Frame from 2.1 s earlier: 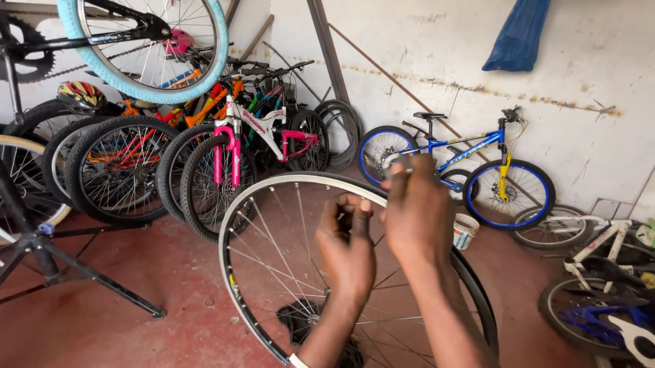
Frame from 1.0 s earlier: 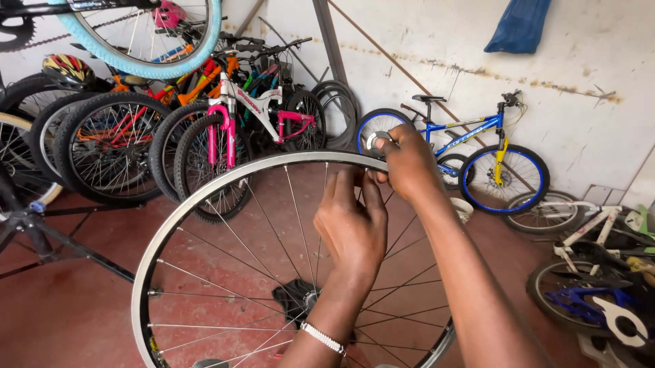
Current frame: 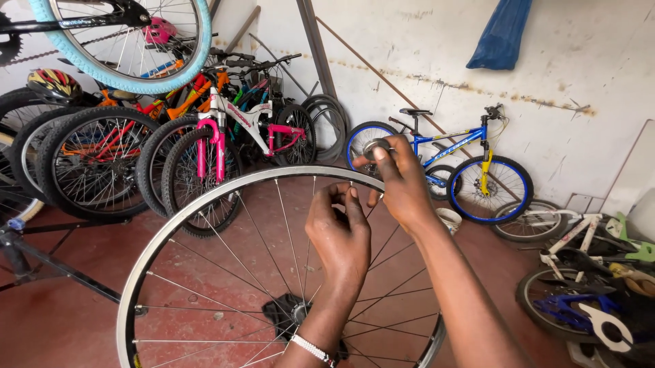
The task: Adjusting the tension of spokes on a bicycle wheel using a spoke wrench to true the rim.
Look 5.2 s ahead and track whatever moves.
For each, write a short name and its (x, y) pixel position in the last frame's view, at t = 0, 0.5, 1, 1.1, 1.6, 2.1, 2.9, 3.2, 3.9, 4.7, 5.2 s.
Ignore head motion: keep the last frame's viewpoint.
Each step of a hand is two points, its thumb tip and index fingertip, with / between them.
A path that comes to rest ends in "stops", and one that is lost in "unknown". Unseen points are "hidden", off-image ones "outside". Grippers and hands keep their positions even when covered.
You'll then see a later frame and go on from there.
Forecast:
silver-rimmed spoked wheel without tire: (289, 298) (292, 304) (293, 306) (292, 305) (292, 305) (292, 303) (292, 306) (290, 303) (290, 300) (297, 320) (296, 321)
round metal spoke wrench: (376, 149) (388, 156) (384, 158) (383, 157) (382, 159) (385, 159) (384, 161) (381, 161) (381, 159) (383, 159) (389, 160)
left hand: (348, 190)/(349, 191) (349, 196)/(352, 197) (354, 193)/(346, 190) (354, 193)/(353, 192) (355, 197)/(348, 189) (355, 194)/(357, 196) (356, 193)/(358, 196) (345, 191)/(357, 195) (350, 193)/(354, 197) (352, 191)/(343, 200) (344, 162)/(350, 166)
right hand: (379, 150)/(372, 150) (390, 159)/(383, 160) (386, 161)/(376, 162) (386, 161)/(375, 163) (383, 162)/(374, 164) (388, 163)/(378, 164) (388, 163)/(378, 165) (384, 164)/(375, 165) (384, 162)/(374, 165) (386, 163)/(375, 163) (395, 164)/(387, 155)

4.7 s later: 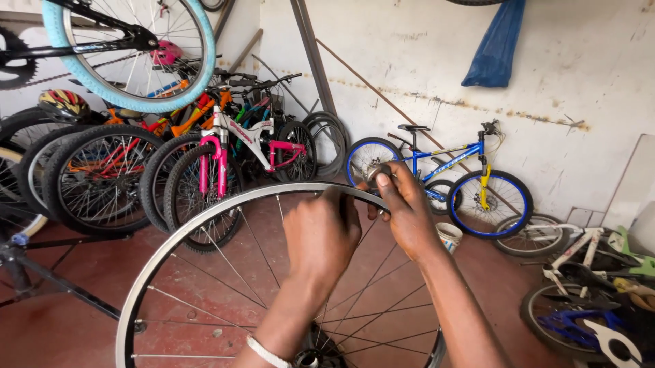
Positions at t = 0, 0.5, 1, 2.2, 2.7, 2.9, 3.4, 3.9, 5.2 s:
silver-rimmed spoked wheel without tire: (297, 327) (296, 328) (286, 324) stops
round metal spoke wrench: (379, 173) (384, 173) (346, 214) (332, 204) (330, 204) (329, 202) (331, 202) (330, 206) (337, 227)
left hand: (349, 202)/(341, 211) (341, 176)/(348, 180) (339, 175)/(334, 186) (331, 172)/(335, 179) (329, 172)/(335, 179) (330, 172)/(337, 179) (329, 175)/(334, 178) stops
right hand: (382, 176)/(371, 176) (389, 177)/(382, 168) (351, 218)/(359, 208) (337, 203)/(326, 202) (313, 198)/(311, 216) (331, 199)/(314, 209) (331, 198)/(324, 201) (326, 199)/(327, 212) (328, 224)/(335, 218)

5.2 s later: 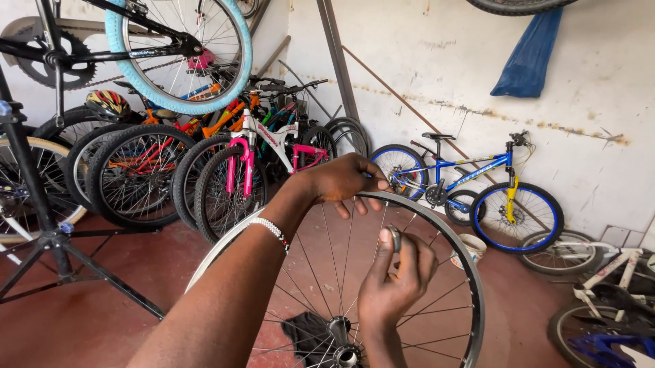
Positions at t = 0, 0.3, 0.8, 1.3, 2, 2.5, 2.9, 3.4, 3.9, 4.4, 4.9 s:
silver-rimmed spoked wheel without tire: (338, 329) (338, 333) (341, 327) (348, 330) (346, 318) (369, 309) (335, 316) (343, 318) (338, 321) stops
round metal spoke wrench: (394, 238) (343, 222) (331, 228) (339, 218) (394, 214) (422, 212) (406, 217) (421, 223) (416, 224) stops
left hand: (390, 185)/(384, 192) (383, 181)/(387, 192) (323, 192)/(329, 188) (325, 210)/(333, 194) (389, 193)/(402, 199) (420, 185)/(431, 197) (410, 195)/(416, 195) (419, 205)/(422, 202) (423, 207)/(423, 203) (417, 203)/(420, 200) (415, 203)/(418, 200)
right hand: (385, 235)/(392, 229) (338, 223)/(334, 223) (337, 216)/(331, 224) (347, 204)/(326, 217) (408, 215)/(390, 216) (405, 204)/(404, 207) (392, 217)/(398, 215) (418, 225)/(419, 222) (402, 227)/(395, 235) (402, 225)/(412, 242) (410, 213)/(403, 229)

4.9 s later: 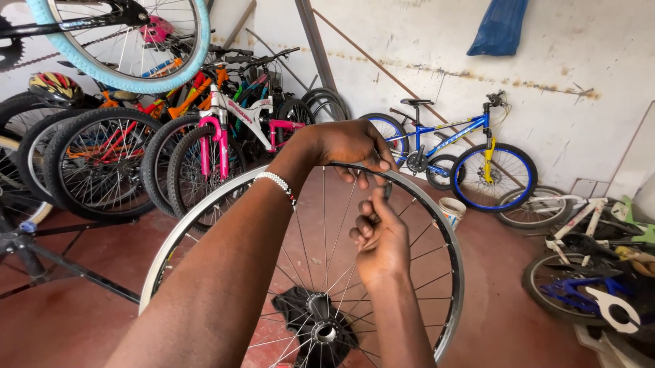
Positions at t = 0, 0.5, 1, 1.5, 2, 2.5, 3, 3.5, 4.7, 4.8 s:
round metal spoke wrench: (386, 191) (382, 195) (384, 195) (382, 195) (393, 196) (387, 202) (385, 193) (358, 185) stops
left hand: (385, 171)/(389, 167) (382, 171)/(386, 167) (384, 170)/(389, 169) (382, 171)/(388, 169) (384, 172)/(393, 171) (386, 172)/(393, 170) (395, 157)/(399, 168) (394, 148)/(394, 155) (399, 153)/(397, 159) (403, 155)/(401, 163)
right hand: (380, 183)/(373, 200) (395, 202)/(379, 199) (371, 192)/(374, 202) (397, 178)/(371, 190) (381, 190)/(388, 201) (394, 198)/(391, 205) (386, 201)/(385, 202) (353, 188)/(352, 191) (363, 190)/(343, 186) (366, 187)/(360, 181)

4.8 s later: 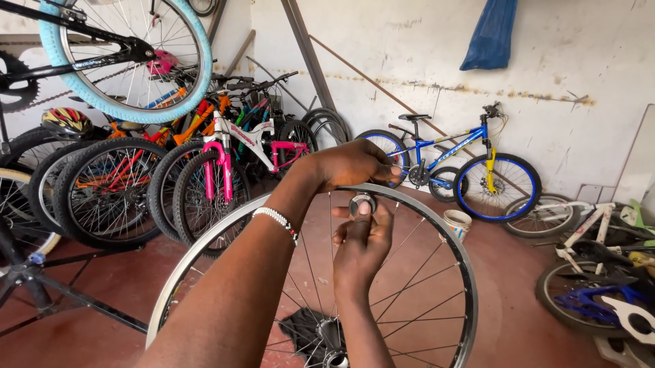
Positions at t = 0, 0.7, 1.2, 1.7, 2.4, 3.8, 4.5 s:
round metal spoke wrench: (361, 205) (360, 212) (410, 236) (405, 222) (392, 211) stops
left hand: (402, 173)/(401, 180) (400, 182)/(399, 184) (402, 193)/(395, 199) (385, 184)/(375, 187) (363, 184)/(366, 182) (359, 187)/(365, 184) (360, 185)/(361, 186)
right hand: (368, 206)/(362, 200) (366, 215)/(351, 221) (426, 238)/(403, 239) (419, 223)/(400, 224) (396, 217)/(383, 215) (386, 212)/(383, 204) (411, 206)/(380, 205)

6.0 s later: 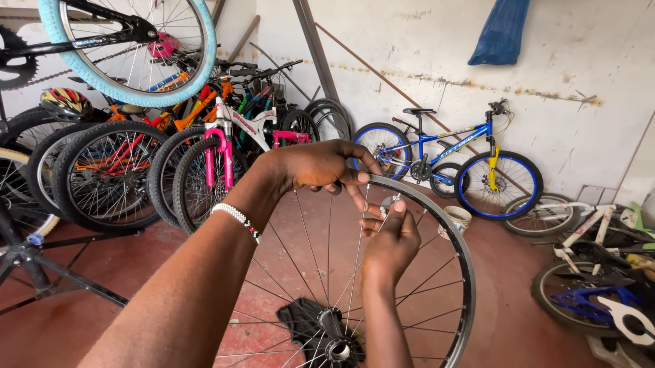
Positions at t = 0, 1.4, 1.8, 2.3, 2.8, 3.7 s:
round metal spoke wrench: (392, 208) (362, 199) (365, 201) (366, 196) (364, 203) (366, 229)
right hand: (402, 207)/(380, 206) (377, 192)/(354, 190) (356, 196)/(353, 201) (370, 198)/(358, 210) (359, 196)/(356, 209) (360, 225)/(359, 222)

